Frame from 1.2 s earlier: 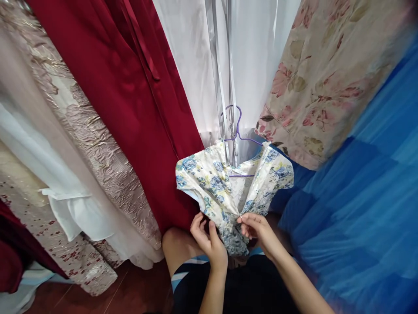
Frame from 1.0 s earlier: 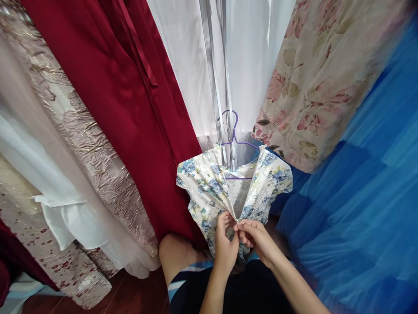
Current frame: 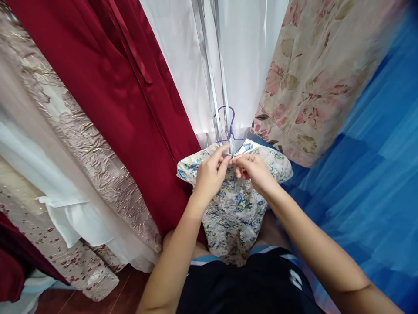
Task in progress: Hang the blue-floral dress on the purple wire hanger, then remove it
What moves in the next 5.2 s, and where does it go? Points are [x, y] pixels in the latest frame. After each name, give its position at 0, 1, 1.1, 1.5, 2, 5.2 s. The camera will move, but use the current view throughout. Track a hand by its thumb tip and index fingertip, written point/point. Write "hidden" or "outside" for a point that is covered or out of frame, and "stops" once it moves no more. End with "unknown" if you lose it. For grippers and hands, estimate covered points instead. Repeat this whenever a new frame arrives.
blue-floral white dress: [234, 199] [246, 201] [249, 199] [240, 237] [277, 204] [211, 214]
left hand: [228, 164]/[230, 162] [211, 201]/[213, 208] [219, 202]/[222, 210] [244, 196]/[248, 199] [247, 220]/[241, 231] unknown
right hand: [234, 161]/[230, 166] [246, 204]/[247, 210] [248, 199]/[247, 198] [240, 227]/[239, 232] [300, 153]/[303, 156] [233, 218]/[233, 220]

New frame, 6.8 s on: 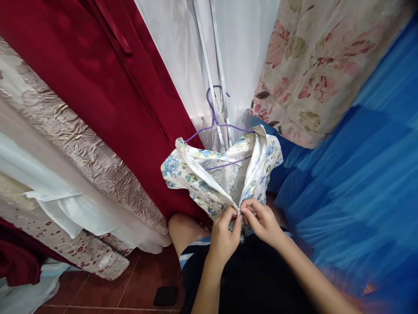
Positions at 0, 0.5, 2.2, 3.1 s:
blue-floral white dress: [219, 190] [221, 180] [244, 183] [260, 187]
left hand: [239, 218]/[240, 222] [234, 234]/[235, 237] [209, 183]/[214, 188] [217, 197]/[215, 204]
right hand: [244, 212]/[242, 214] [232, 142]/[230, 142] [240, 195]/[236, 195] [273, 128]/[274, 140]

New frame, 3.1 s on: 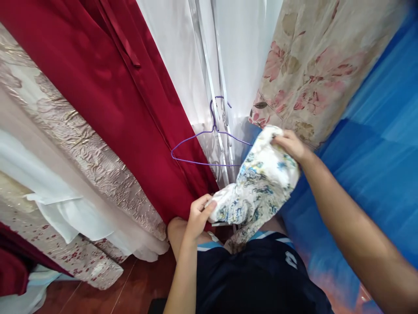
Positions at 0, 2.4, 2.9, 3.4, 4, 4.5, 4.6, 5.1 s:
blue-floral white dress: [258, 192] hidden hidden [228, 194] [224, 191] [232, 186] [229, 187] [236, 188]
purple wire hanger: [214, 143] hidden hidden [230, 136] stops
right hand: [271, 136]/[272, 146] [242, 283]/[219, 268] [245, 277]/[226, 266] [244, 211]/[240, 206] [232, 201]/[236, 209] [240, 190]/[240, 195] [241, 171]/[240, 177] [235, 148]/[234, 152]

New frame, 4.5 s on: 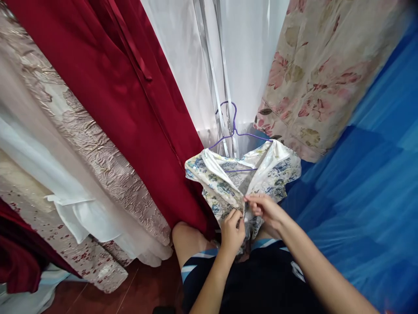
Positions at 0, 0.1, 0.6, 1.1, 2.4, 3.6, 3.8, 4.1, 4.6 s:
blue-floral white dress: [236, 192] [234, 194] [240, 195] [241, 195] [261, 204] [245, 184] [243, 186] [240, 190] [238, 193]
left hand: [240, 219]/[244, 223] [240, 222]/[245, 224] [234, 176]/[234, 167] [220, 145]/[222, 152] [260, 186]/[267, 190] [206, 194]/[203, 193] [194, 189]/[193, 183] [186, 188]/[192, 174] [177, 188]/[179, 175]
right hand: [244, 196]/[244, 202] [245, 178]/[244, 183] [239, 155]/[238, 158] [235, 169]/[238, 172] [271, 212]/[267, 204] [266, 135]/[262, 133] [266, 137]/[262, 134] [263, 139]/[260, 141] [264, 145]/[261, 147]

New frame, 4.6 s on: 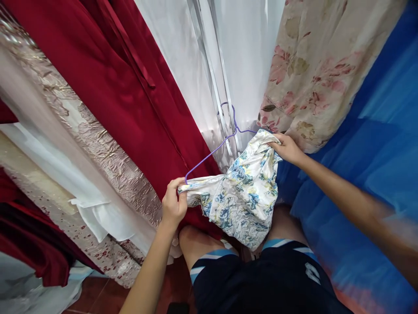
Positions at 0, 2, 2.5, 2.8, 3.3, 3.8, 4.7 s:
blue-floral white dress: [243, 192] hidden hidden [227, 201] [230, 195] [231, 189] [237, 194]
purple wire hanger: [233, 142] hidden hidden [221, 149] stops
right hand: [268, 142]/[266, 145] [257, 216]/[248, 197] [261, 240]/[255, 237] [249, 228]/[246, 223] [239, 216]/[246, 227] [249, 219]/[252, 226] [230, 159]/[224, 163]

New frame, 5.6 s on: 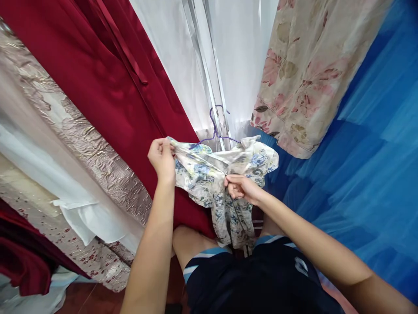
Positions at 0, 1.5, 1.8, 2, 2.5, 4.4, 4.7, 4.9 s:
blue-floral white dress: [227, 179] [260, 191] [239, 195] [238, 197] [238, 188] [230, 206] [238, 197] [235, 198]
left hand: [168, 140]/[170, 143] [246, 201]/[237, 206] [212, 183]/[205, 190] [193, 187]/[188, 191] [189, 150]/[191, 147] unknown
right hand: [226, 177]/[226, 185] [279, 136]/[274, 142] [242, 140]/[240, 150] [247, 150]/[248, 152] [262, 140]/[254, 147] [261, 210]/[257, 197] [262, 175]/[269, 189] [258, 173]/[274, 185]

